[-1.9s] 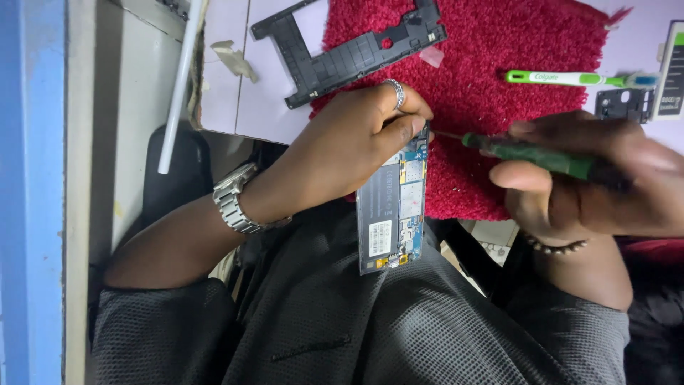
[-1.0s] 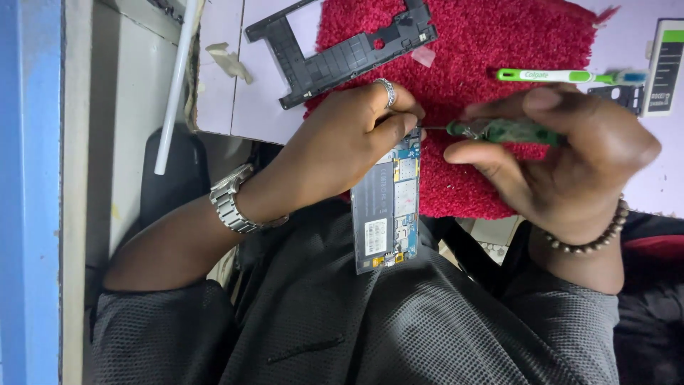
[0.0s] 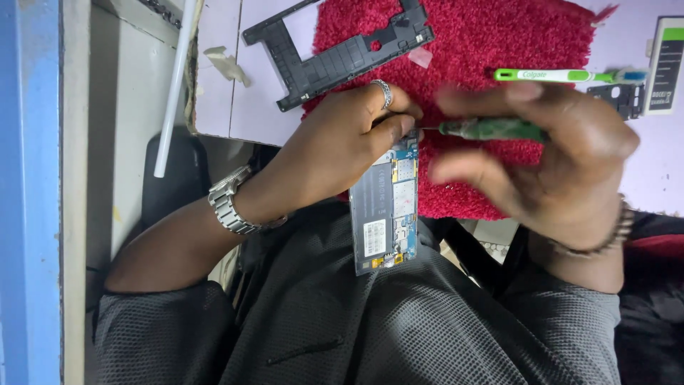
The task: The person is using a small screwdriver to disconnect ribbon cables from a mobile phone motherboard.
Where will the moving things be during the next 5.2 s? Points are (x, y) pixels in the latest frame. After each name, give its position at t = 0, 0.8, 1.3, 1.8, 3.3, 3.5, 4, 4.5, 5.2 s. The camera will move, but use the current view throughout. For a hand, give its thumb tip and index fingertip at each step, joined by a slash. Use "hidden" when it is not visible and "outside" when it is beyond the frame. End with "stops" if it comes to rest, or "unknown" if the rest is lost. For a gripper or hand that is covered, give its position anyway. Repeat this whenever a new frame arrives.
opened smartphone with exposed motherboard: (385, 200) (386, 200) (385, 201) (386, 201) (421, 180) (422, 176) (425, 177) (415, 180) (422, 176)
small green screwdriver: (495, 128) (495, 128) (482, 135) (486, 136) (476, 210) stops
left hand: (408, 122)/(419, 126) (414, 120)/(423, 118) (413, 120)/(427, 121) (414, 120)/(426, 120) (426, 122)/(445, 91) (424, 133)/(425, 129) (433, 144)/(434, 123) (419, 146)/(417, 138) (420, 144)/(416, 113)
right hand: (424, 180)/(502, 85) (452, 169)/(495, 78) (430, 165)/(497, 109) (435, 160)/(453, 122) (436, 226)/(452, 185) (434, 221)/(454, 184) (433, 222)/(455, 186) (430, 222)/(453, 187) (436, 219)/(459, 184)

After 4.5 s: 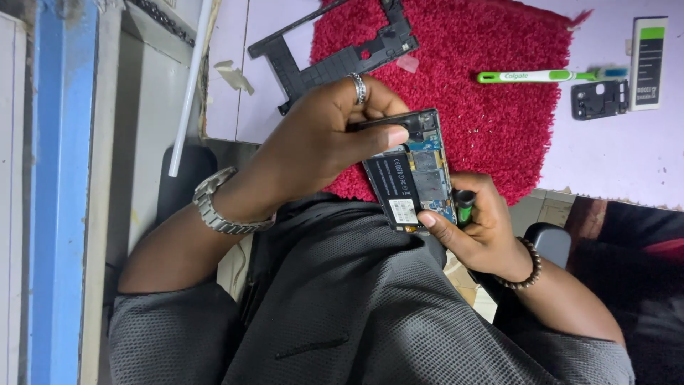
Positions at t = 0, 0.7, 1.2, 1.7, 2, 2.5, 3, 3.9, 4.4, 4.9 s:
opened smartphone with exposed motherboard: (407, 173) (414, 170) (411, 180) (412, 177) (416, 179) (409, 184) (415, 181) (411, 186) (419, 186) (411, 187)
left hand: (404, 134)/(403, 128) (406, 134)/(402, 107) (396, 122)/(391, 147) (404, 135)/(403, 137) (417, 147)/(420, 113) (409, 145)/(414, 130) (411, 146)/(415, 116) (402, 131)/(385, 149) (425, 157)/(422, 115) (413, 149)/(420, 136)
right hand: (427, 218)/(447, 183) (432, 214)/(453, 180) (433, 223)/(451, 191) (432, 221)/(452, 188) (432, 224)/(452, 191) (429, 227)/(448, 194) (432, 226)/(451, 191) (434, 231)/(452, 197) (435, 230)/(455, 198) (432, 232)/(449, 198)

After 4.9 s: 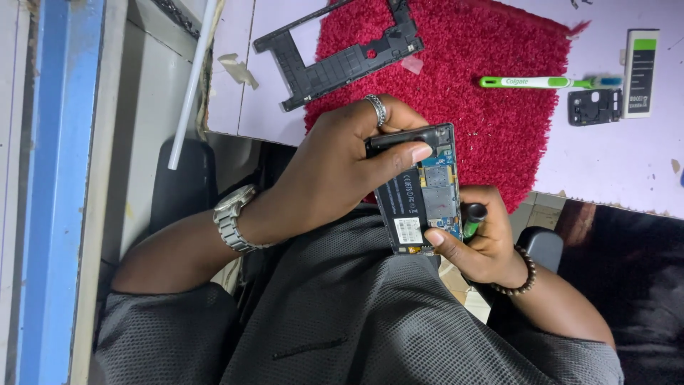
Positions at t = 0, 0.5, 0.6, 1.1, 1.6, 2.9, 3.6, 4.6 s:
small green screwdriver: (472, 221) (472, 220) (472, 220) (471, 221) (471, 219) (471, 219) (473, 217) (467, 207)
left hand: (424, 152)/(431, 139) (419, 127)/(376, 165) (415, 124)/(367, 157) (421, 140)/(395, 157) (427, 155)/(420, 138) (415, 131)/(375, 162) (416, 136)/(420, 155) (416, 127)/(416, 129)

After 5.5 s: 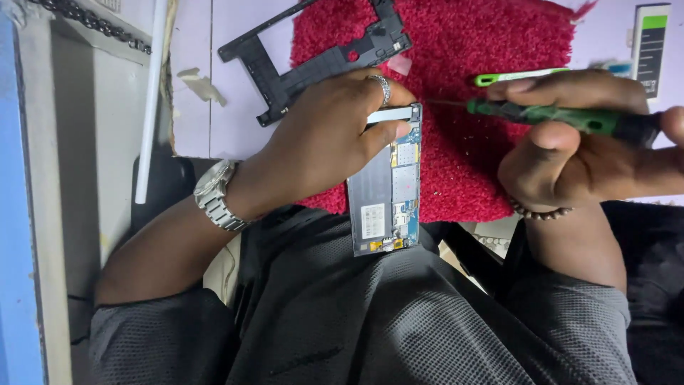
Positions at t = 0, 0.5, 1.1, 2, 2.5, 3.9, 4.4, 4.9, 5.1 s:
small green screwdriver: (550, 115) (540, 100) (540, 100) (517, 121) (505, 109) (490, 106) outside (483, 35) (521, 69)
right hand: (560, 134)/(664, 116) (548, 108)/(634, 78) (550, 108)/(639, 77) (491, 141)/(566, 81) (474, 108)/(612, 103) (493, 129)/(561, 72) outside unknown

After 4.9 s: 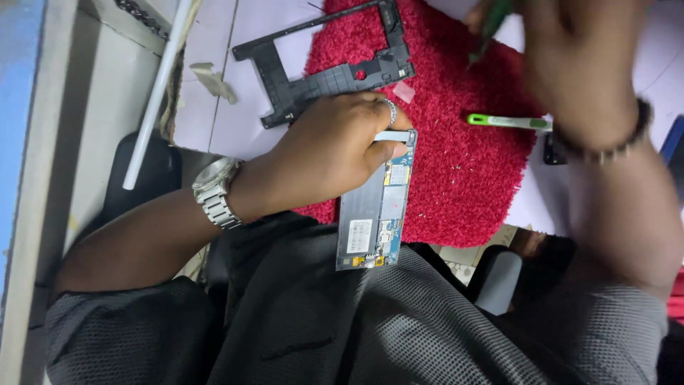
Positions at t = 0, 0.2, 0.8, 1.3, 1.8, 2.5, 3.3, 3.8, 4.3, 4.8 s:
small green screwdriver: (488, 81) (520, 117) (509, 126) (510, 123) (512, 124) (492, 140) (489, 138) (482, 142) (484, 137) (494, 135)

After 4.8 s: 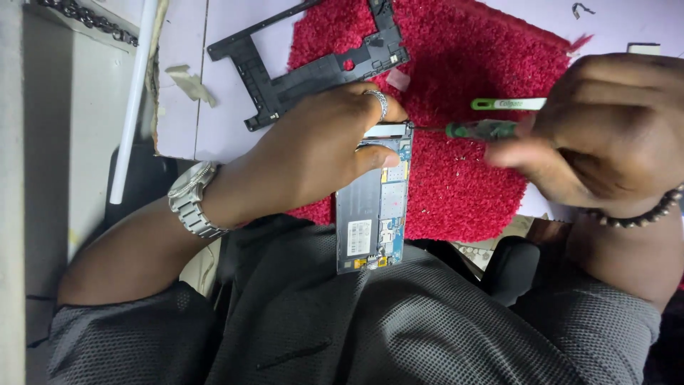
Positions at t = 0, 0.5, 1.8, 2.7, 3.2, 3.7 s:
opened smartphone with exposed motherboard: (373, 199) (372, 198) (375, 175) (388, 183) (378, 176) (379, 170)
small green screwdriver: (492, 130) (510, 115) (506, 61) (549, 49) (579, 40) (473, 109)
left hand: (390, 161)/(393, 118) (391, 161)/(394, 119) (391, 128)/(405, 94) (457, 136)/(428, 142) (401, 113)/(402, 73) (390, 101)/(402, 88)
right hand: (493, 170)/(524, 134) (498, 138)/(517, 110) (552, 3)/(568, 57) unknown

